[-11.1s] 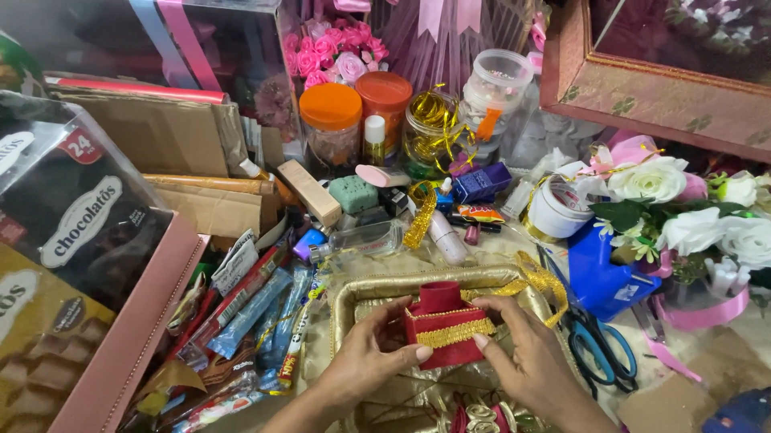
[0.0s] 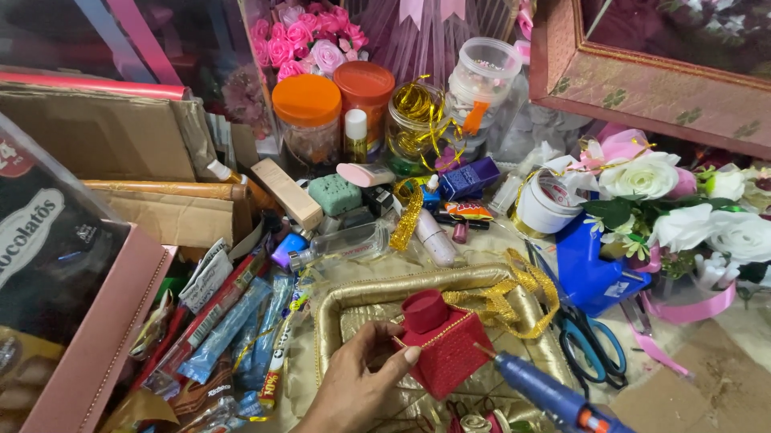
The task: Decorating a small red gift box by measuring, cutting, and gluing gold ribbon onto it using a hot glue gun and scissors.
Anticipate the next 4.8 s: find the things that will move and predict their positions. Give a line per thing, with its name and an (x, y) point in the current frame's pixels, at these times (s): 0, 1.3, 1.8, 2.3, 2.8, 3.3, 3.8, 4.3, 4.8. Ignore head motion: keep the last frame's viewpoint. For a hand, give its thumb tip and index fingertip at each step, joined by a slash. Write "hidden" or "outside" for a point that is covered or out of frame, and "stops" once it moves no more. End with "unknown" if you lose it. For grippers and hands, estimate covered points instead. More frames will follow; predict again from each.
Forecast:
small red gift box: (443, 346) (446, 342) (448, 343) (442, 342) (442, 338) (439, 331) (430, 321) stops
gold ribbon trim: (516, 298) (516, 298) (516, 298) (516, 298) (516, 298) (510, 285) (558, 286) (598, 308) (552, 343)
blue hot glue gun: (548, 395) hidden hidden hidden (726, 414) (760, 432) stops
left hand: (413, 348)/(406, 335) (416, 344)/(409, 333) (417, 346)/(410, 334) (409, 340)/(405, 330) (410, 335)/(404, 327) (403, 324)/(396, 316) (390, 309)/(393, 308) (447, 329)/(433, 289) (505, 380)/(496, 383)

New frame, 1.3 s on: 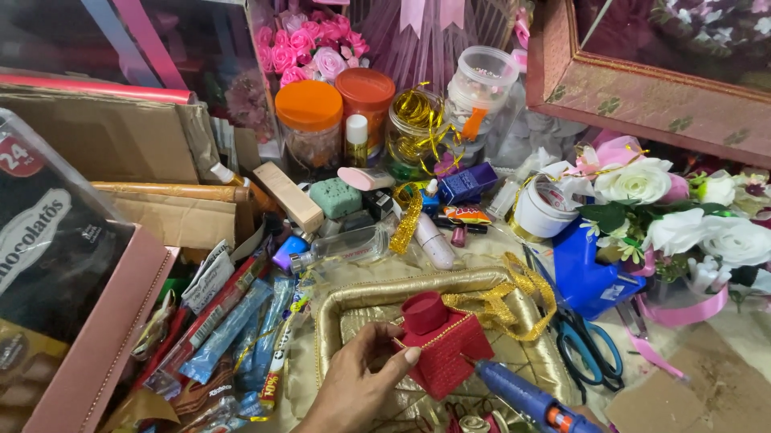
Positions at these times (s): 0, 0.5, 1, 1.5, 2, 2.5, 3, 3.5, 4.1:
small red gift box: (443, 346) (446, 347) (440, 346) (439, 342) (436, 336) (428, 325) stops
gold ribbon trim: (513, 301) (513, 301) (513, 301) (513, 301) (507, 290) (553, 291) (591, 311) (547, 345) (514, 333)
blue hot glue gun: hidden hidden hidden (719, 419) outside stops
left hand: (414, 347)/(407, 337) (415, 349)/(408, 337) (407, 344)/(403, 334) (408, 339)/(402, 331) (401, 328)/(394, 320) (388, 312)/(391, 312) (444, 331)/(431, 292) (501, 382)/(492, 385) (466, 348)/(466, 336)

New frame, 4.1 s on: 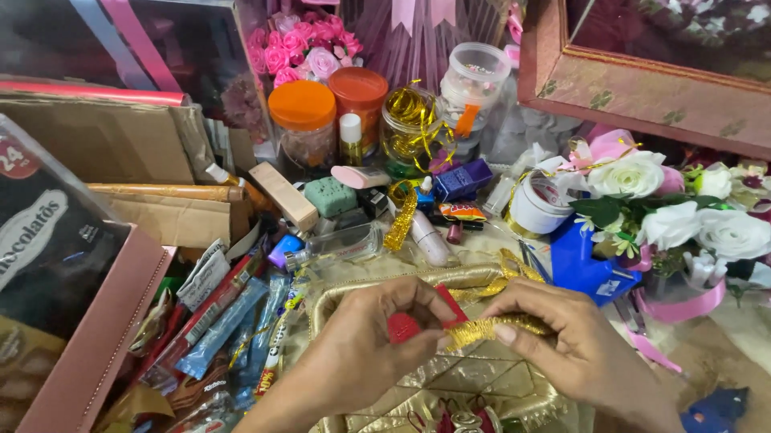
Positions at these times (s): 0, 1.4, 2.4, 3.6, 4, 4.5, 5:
gold ribbon trim: (488, 322) (478, 271) (398, 332) (400, 326) (408, 322) (419, 307) (427, 308)
left hand: (446, 338)/(447, 327) (391, 381)/(398, 377) (404, 368)/(409, 360) (404, 372)/(399, 332) (405, 371)/(394, 336) stops
right hand: (493, 330)/(482, 327) (435, 371)/(427, 368) (421, 329)/(438, 333) (431, 325)/(448, 333) (440, 329)/(446, 315) (462, 301)/(471, 302) (467, 301)/(470, 301)

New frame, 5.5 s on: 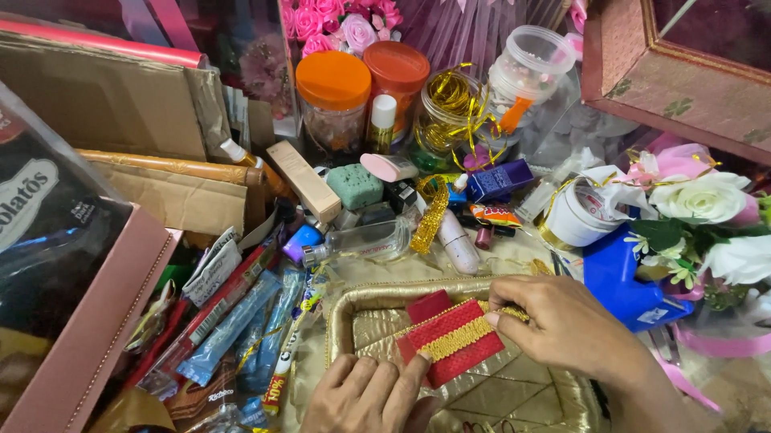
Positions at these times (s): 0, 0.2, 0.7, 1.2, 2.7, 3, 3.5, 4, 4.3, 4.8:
small red gift box: (449, 337) (449, 337) (449, 337) (449, 337) (431, 324) stops
gold ribbon trim: (472, 332) (472, 332) (473, 333) (473, 333) (567, 332) (460, 343) (455, 339) (467, 332) (468, 331) (462, 335)
left hand: (443, 394)/(423, 355) (444, 394)/(423, 356) (443, 393)/(423, 356) (441, 390)/(423, 355) (432, 356)/(409, 306) (429, 359)/(406, 312) (426, 356)/(407, 303) (442, 346)/(402, 295) (442, 348)/(406, 294) (444, 354)/(404, 292)
right hand: (495, 318)/(503, 320) (494, 318)/(502, 321) (494, 318)/(509, 323) (490, 317)/(511, 325) (447, 402)/(442, 359) (493, 390)/(474, 353) (465, 389)/(462, 351) (493, 331)/(493, 277) (447, 342)/(480, 269) (474, 330)/(485, 261)

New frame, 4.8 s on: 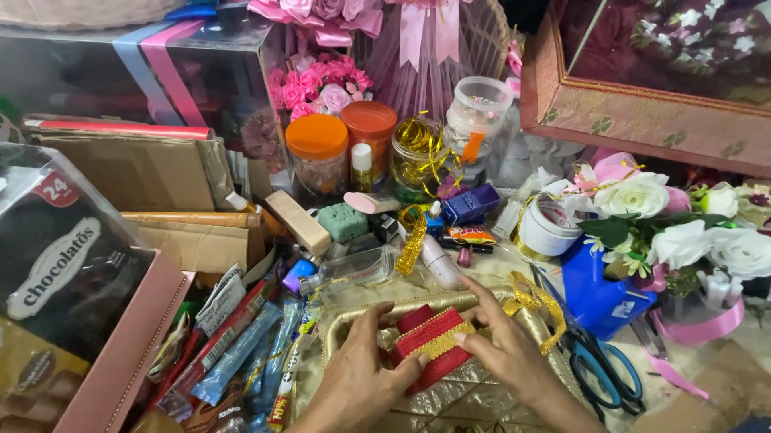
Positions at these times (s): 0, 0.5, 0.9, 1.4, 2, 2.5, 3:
gold ribbon trim: (448, 340) (446, 339) (443, 343) (454, 357) (460, 347) (517, 315) (474, 387)
left hand: (427, 353)/(392, 306) (417, 354)/(391, 308) (409, 362)/(391, 305) (406, 367)/(403, 302) (373, 396)/(390, 308) (417, 389)/(422, 350) (388, 407)/(404, 328)
right hand: (456, 334)/(462, 273) (471, 328)/(446, 306) (468, 338)/(443, 311) (448, 372)/(459, 298) (466, 360)/(458, 293) (458, 412)/(421, 377) (499, 369)/(473, 322)

